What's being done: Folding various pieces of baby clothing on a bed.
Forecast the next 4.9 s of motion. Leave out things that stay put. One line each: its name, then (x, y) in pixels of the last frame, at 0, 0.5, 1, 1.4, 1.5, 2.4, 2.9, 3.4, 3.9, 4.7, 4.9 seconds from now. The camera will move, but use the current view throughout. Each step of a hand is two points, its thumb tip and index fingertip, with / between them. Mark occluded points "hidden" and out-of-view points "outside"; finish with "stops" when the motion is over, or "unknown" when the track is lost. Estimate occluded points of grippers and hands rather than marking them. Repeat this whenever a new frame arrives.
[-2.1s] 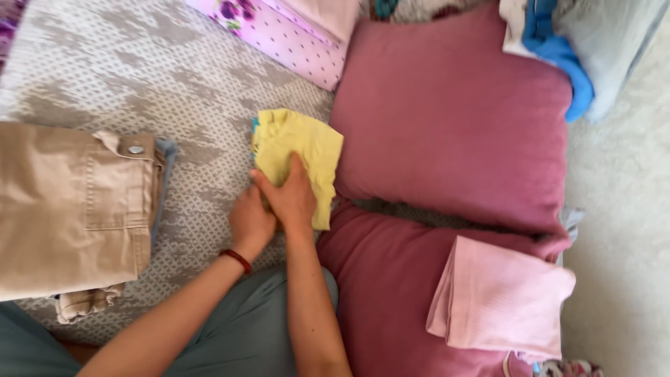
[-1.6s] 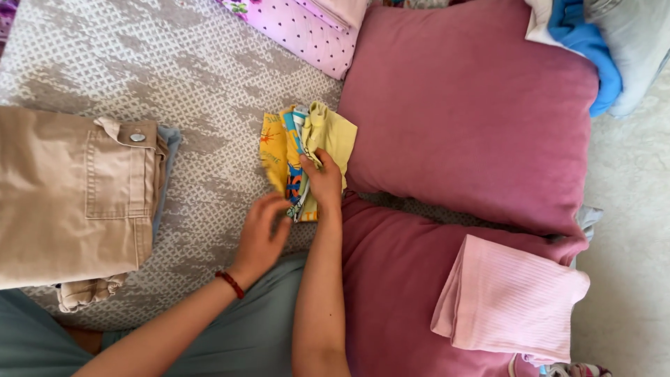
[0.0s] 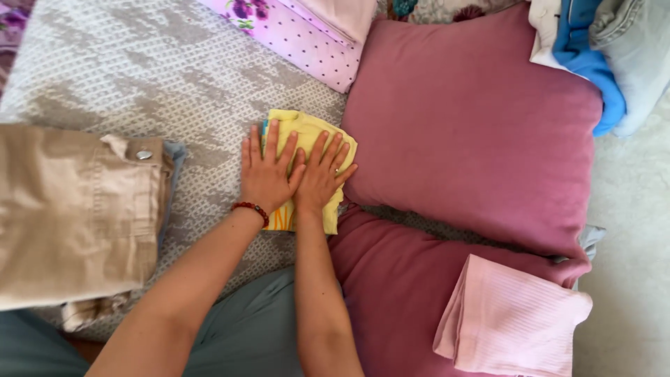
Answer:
beige buttoned trousers: (71, 215) (71, 215) (71, 215) (90, 202) (77, 196) (49, 332) (193, 241) (100, 163) (114, 186) (114, 184) (126, 192)
light blue folded garment: (175, 159) (175, 159) (175, 159) (175, 159) (175, 159) (175, 159) (175, 159) (175, 159) (175, 159) (175, 145) (19, 146)
left hand: (301, 164)/(293, 132) (150, 201)/(178, 181) (131, 160)/(128, 148) (59, 154)/(15, 137) (24, 180)/(2, 181) (38, 322)/(88, 253) (116, 250)/(111, 164) (71, 208)/(38, 185) (60, 246)/outside (84, 187)/(13, 171) (83, 188)/(59, 176)
right hand: (301, 151)/(328, 133) (212, 202)/(223, 182) (107, 225)/(123, 187) (137, 204)/(187, 186) (123, 205)/(173, 188) (178, 286)/(188, 269) (321, 256)/(333, 228) (136, 181)/(165, 160) (161, 212)/(181, 186) (130, 186)/(184, 166) (145, 185)/(185, 178)

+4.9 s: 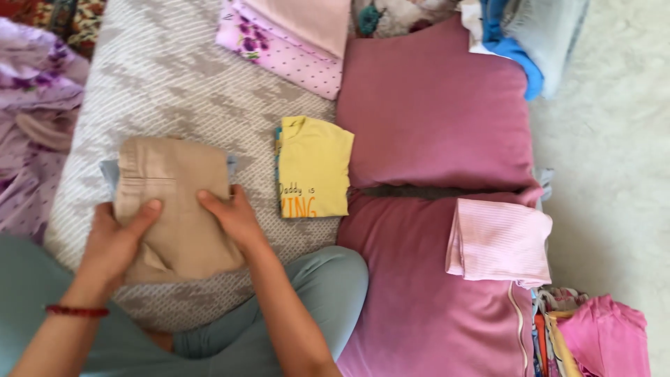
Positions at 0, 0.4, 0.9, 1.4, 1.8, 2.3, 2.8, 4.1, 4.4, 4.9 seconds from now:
beige buttoned trousers: (176, 207) (333, 166) (342, 167) stops
light blue folded garment: (111, 174) (294, 139) stops
bright pink T-shirt: (605, 339) (605, 339) (605, 339) (605, 339) (605, 339) (605, 339) (605, 339) (591, 366) (605, 370) (626, 256)
golden yellow pants: hidden hidden hidden (575, 369) (575, 369) (575, 369) (575, 369) outside outside (456, 330)
white Barbie print pants: hidden hidden hidden hidden hidden hidden hidden hidden (601, 307) (623, 195)
left hand: (155, 201)/(126, 200) (323, 170)/(295, 161) (331, 162)/(336, 148) (325, 159)/(325, 130) (418, 211)/(417, 208) (530, 307)/(517, 304) (555, 321)/(535, 282) (557, 301)/(504, 296) (573, 308)/(559, 317) (564, 206)/(549, 156)
right hand: (199, 193)/(218, 192) (340, 166)/(350, 160) (343, 155)/(352, 141) (334, 158)/(339, 146) (389, 305)/(394, 296) outside outside outside outside (590, 338)/(563, 301)

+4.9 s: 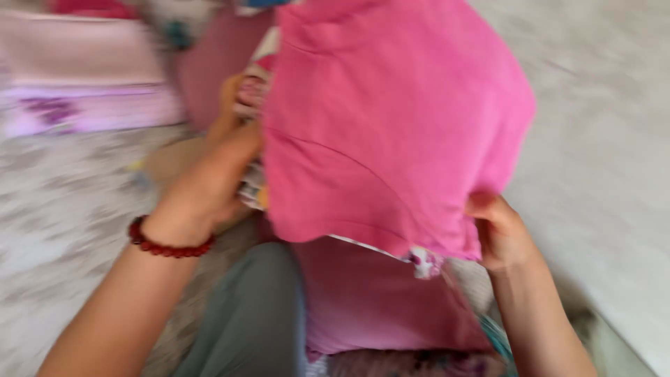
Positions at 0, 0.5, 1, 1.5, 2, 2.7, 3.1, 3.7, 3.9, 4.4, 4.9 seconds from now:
bright pink T-shirt: (393, 126) (62, 273) (118, 277) (103, 276) (64, 290) (269, 285) (253, 289) (256, 294) stops
golden yellow pants: (326, 279) (50, 325) outside outside outside outside outside outside outside outside outside
white Barbie print pants: (254, 89) (114, 217) (29, 293) stops
left hand: (277, 121)/(271, 72) outside (13, 343)/outside (73, 340)/(54, 303) outside (273, 286)/(264, 254) (286, 312)/(270, 252) (120, 315)/(111, 278) (80, 311)/(90, 273) (49, 284)/(41, 263) (52, 291)/(48, 268)
right hand: (468, 207)/(441, 184) (143, 250)/(138, 239) (161, 261)/(174, 234) (151, 261)/(159, 243) (146, 246)/(153, 235) (316, 267)/(318, 261) (271, 285)/(281, 260) (251, 277)/(259, 250) (243, 288)/(252, 256) (124, 307)/(120, 307) (105, 302)/(116, 301)

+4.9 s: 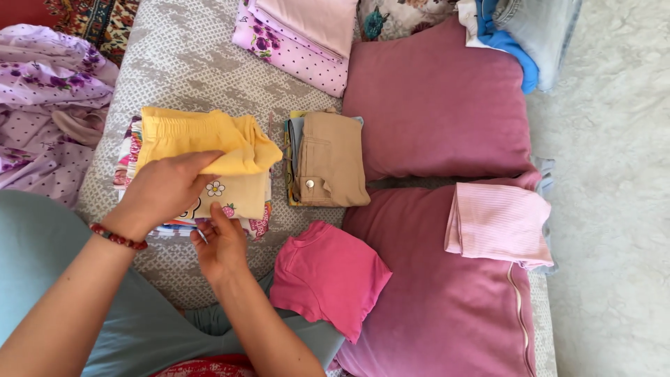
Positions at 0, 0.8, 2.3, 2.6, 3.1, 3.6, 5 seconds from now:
golden yellow pants: (207, 145) (297, 233) (207, 287) stops
cream T-shirt with flower print: (230, 195) (330, 273) (338, 264) (337, 257) stops
white Barbie print pants: (129, 155) (129, 155) (129, 155) (129, 155) (129, 155) (129, 155) (198, 249)
left hand: (212, 175)/(218, 156) (242, 262)/(254, 224) (343, 297)/(351, 266) (345, 300)/(355, 262) (342, 300)/(346, 264) (292, 260)/(291, 249) (189, 279)/(168, 222)
right hand: (217, 206)/(218, 210) (353, 281)/(354, 266) (365, 274)/(361, 268) (370, 269)/(391, 254) (343, 263)/(350, 245) (361, 292)/(371, 281) (220, 297)/(227, 284)

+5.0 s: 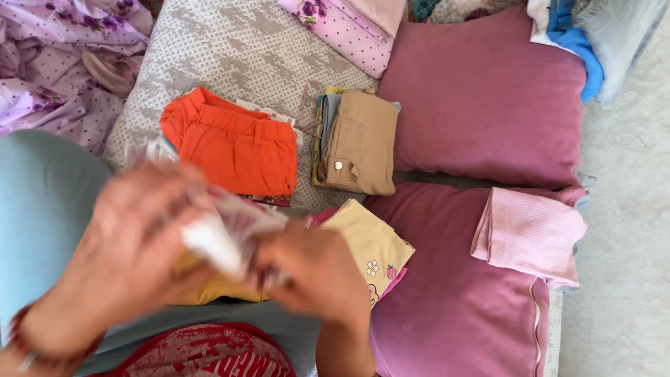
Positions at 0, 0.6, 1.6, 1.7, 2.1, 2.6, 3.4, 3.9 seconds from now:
bright pink T-shirt: (396, 279) (396, 279) (396, 279) (396, 279) (396, 279) (396, 279) (316, 220) (318, 228)
white Barbie print pants: (225, 225) (247, 285) (277, 271) (277, 270) (281, 311) (276, 324) (267, 305) (273, 317)
orange shorts: (232, 147) (232, 147) (226, 155) (225, 203) (223, 258) (221, 274) (234, 246) (236, 261)
left hand: (216, 256)/(206, 195) (216, 313)/(216, 302) (250, 265)/(244, 251) (247, 261)/(242, 241) (236, 302)/(237, 296) (226, 325)/(223, 320) (217, 306)/(214, 285) (224, 317)/(219, 302)
right hand: (246, 279)/(257, 267) (264, 210)/(267, 198) (268, 186)/(257, 159) (270, 215)/(259, 201) (278, 278)/(265, 272) (275, 166)/(285, 157) (364, 281)/(395, 275) (371, 270)/(372, 260)

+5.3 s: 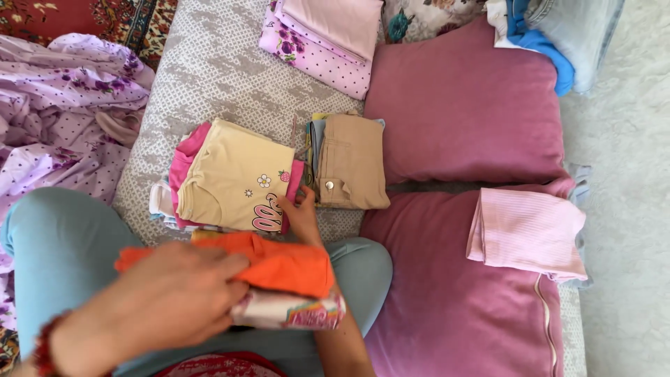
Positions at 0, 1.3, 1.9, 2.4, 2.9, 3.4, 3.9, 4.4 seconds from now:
cream T-shirt with flower print: (237, 178) (232, 127) (232, 127) (232, 127) (232, 127) (232, 127) hidden hidden
white Barbie print pants: (277, 310) (229, 214) (197, 158) (204, 153) (219, 154) stops
orange shorts: (246, 264) (297, 258) (259, 183) (257, 192) (263, 189) (249, 212) (237, 176) (232, 172)
left hand: (229, 314)/(226, 301) (264, 295)/(279, 289) (196, 153)/(198, 144) (203, 175)/(184, 175) (243, 181)/(221, 166) (265, 190)/(260, 178) (251, 162)/(254, 151) (240, 178)/(243, 146)
right hand: (280, 198)/(301, 186) (331, 219)/(316, 197) (298, 168)/(300, 158) (290, 181)/(306, 175) (286, 189)/(302, 181) (299, 211)/(340, 187) (274, 185)/(291, 174) (276, 184)/(299, 167)

